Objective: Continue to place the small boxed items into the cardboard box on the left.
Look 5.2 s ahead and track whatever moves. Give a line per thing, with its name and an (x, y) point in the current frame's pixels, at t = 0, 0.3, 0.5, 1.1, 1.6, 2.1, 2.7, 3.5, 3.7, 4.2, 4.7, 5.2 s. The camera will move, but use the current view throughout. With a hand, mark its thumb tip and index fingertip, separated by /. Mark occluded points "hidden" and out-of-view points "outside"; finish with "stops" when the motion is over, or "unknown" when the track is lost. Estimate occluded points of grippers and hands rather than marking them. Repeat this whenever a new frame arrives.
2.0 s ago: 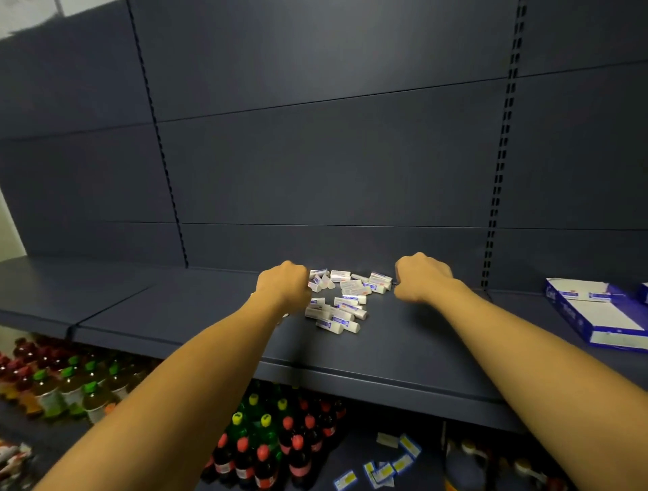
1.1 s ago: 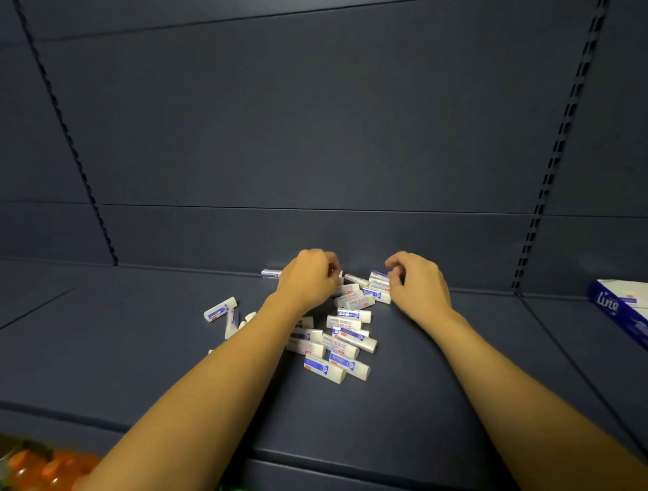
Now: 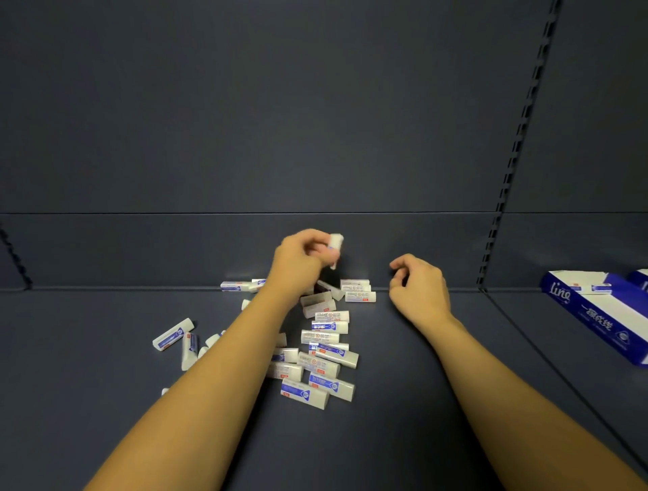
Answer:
small white and blue boxed item: (335, 244) (300, 256) (302, 257) (310, 259) (327, 248) (413, 269) (571, 297) (577, 257) (573, 254) (566, 258) (573, 268) (566, 267)
small white and blue boxed item: (360, 297) (360, 297) (358, 296) (365, 283) (391, 278) (475, 293) outside outside (632, 276) (607, 274) (610, 273) (612, 283)
left hand: (331, 255)/(333, 244) (298, 256)/(297, 256) (299, 257)/(298, 256) (305, 258)/(306, 256) (324, 248)/(323, 239) (411, 273)/(410, 267) (577, 309)/(560, 298) (581, 260)/(569, 255) (576, 257)/(567, 250) (569, 262)/(562, 254) (572, 270)/(569, 265) (565, 270)/(561, 266)
right hand: (401, 275)/(391, 268) (370, 291)/(367, 287) (355, 297)/(357, 289) (364, 287)/(370, 287) (395, 284)/(394, 277) (477, 301)/(475, 292) outside outside (623, 285)/(622, 276) (603, 278)/(599, 267) (608, 275)/(603, 269) (606, 286)/(608, 275)

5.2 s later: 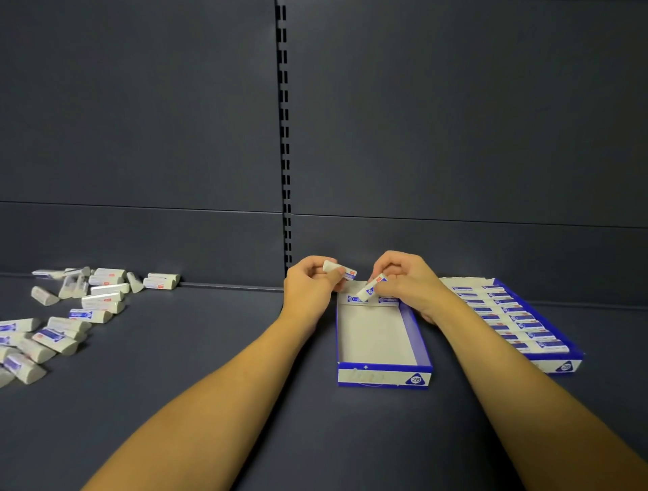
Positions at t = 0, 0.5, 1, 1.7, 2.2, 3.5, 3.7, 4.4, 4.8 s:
small white and blue boxed item: (340, 270) (340, 270) (340, 271) (340, 271) (340, 267) (390, 291) (392, 295) (396, 296) (396, 298)
small white and blue boxed item: (372, 288) (354, 299) (355, 302) (351, 304) (363, 305) stops
left hand: (338, 273)/(337, 268) (337, 273)/(337, 270) (339, 274)/(337, 268) (339, 274)/(337, 268) (339, 270)/(336, 267) (384, 280)/(387, 281) (387, 287)/(385, 287) stops
right hand: (374, 290)/(374, 280) (354, 300)/(360, 294) (354, 300)/(359, 295) (353, 300)/(359, 297) (362, 290)/(360, 278) (411, 264)/(406, 264) stops

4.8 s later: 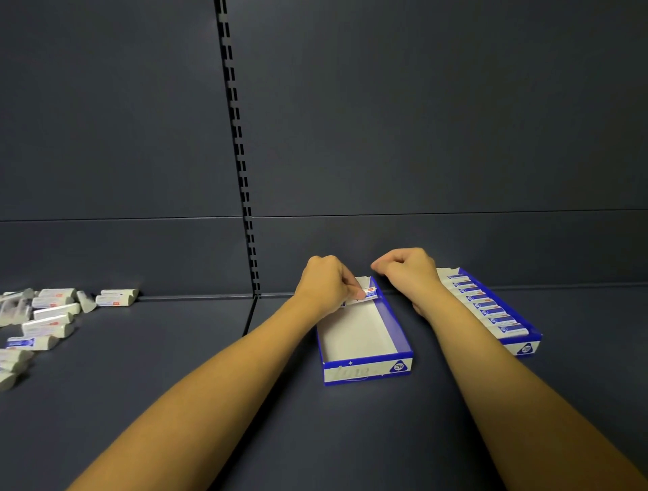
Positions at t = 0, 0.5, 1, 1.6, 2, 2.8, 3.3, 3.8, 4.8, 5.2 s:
open blue and white cardboard box: (361, 333) (361, 333) (364, 332) (369, 331) (358, 314) stops
left hand: (359, 289)/(357, 288) (354, 295)/(357, 291) (361, 297)/(356, 289) (367, 292)/(357, 283) (324, 252)/(331, 250) (190, 322)/(174, 331) outside outside outside outside
right hand: (377, 261)/(374, 264) (378, 261)/(376, 265) (375, 263)/(375, 268) (373, 263)/(377, 268) (379, 258)/(373, 260) (338, 291)/(342, 284) (163, 327)/(162, 327) (28, 342)/(45, 339) (19, 294)/(15, 285) (29, 295)/(25, 290)

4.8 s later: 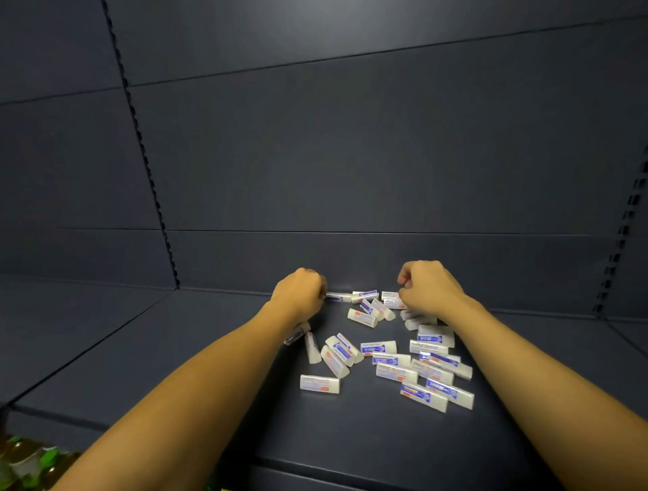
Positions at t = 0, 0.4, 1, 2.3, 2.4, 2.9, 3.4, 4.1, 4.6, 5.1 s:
small white and blue boxed item: (338, 297) (342, 297) (325, 299) (381, 295) (401, 302) (556, 347) outside outside outside outside
small white and blue boxed item: (364, 296) (364, 296) (363, 297) (444, 306) (469, 318) outside outside outside outside outside
left hand: (317, 291)/(320, 292) (336, 293)/(336, 290) (321, 301)/(326, 297) (388, 306)/(384, 297) (407, 312)/(401, 303) (551, 348)/(561, 349) outside outside outside outside
right hand: (408, 295)/(400, 287) (405, 296)/(397, 292) (377, 288)/(369, 286) (447, 321)/(449, 309) (472, 337)/(475, 322) outside outside outside outside outside

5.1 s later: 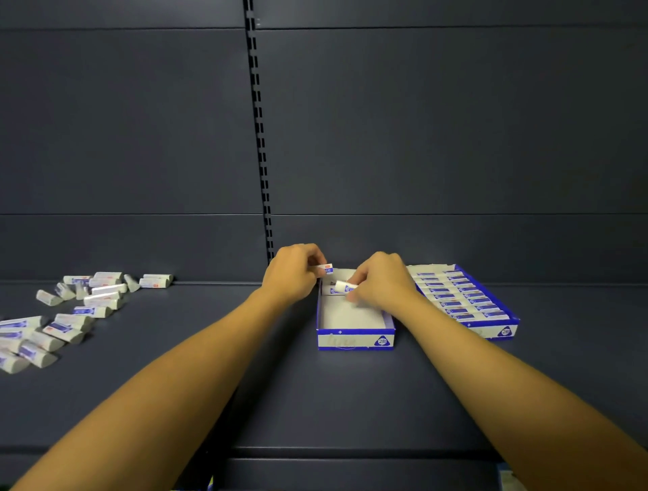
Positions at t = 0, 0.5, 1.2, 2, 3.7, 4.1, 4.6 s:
small white and blue boxed item: (323, 268) (320, 262) (326, 267) (341, 258) (365, 296) stops
small white and blue boxed item: (346, 288) (337, 295) stops
left hand: (321, 268)/(322, 266) (319, 265)/(325, 262) (326, 270)/(332, 266) (344, 257)/(345, 254) (363, 290)/(367, 287) stops
right hand: (348, 296)/(350, 286) (340, 293)/(340, 284) (337, 288)/(335, 287) (381, 258)/(378, 248) unknown

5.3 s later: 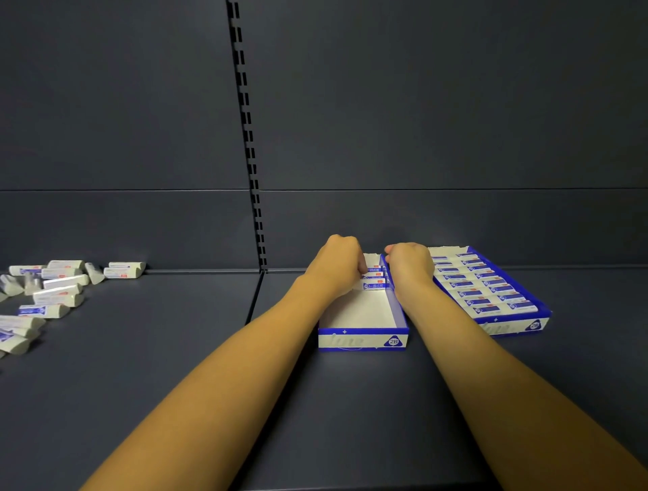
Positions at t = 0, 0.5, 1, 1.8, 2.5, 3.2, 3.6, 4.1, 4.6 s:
left hand: (365, 270)/(363, 265) (360, 270)/(361, 262) (370, 273)/(370, 267) (368, 278)/(373, 276) (243, 261)/(243, 264) outside outside outside outside
right hand: (384, 245)/(393, 248) (378, 250)/(395, 248) (385, 254)/(386, 255) (393, 253)/(390, 254) (389, 232)/(388, 230) (162, 305)/(166, 310) outside outside outside

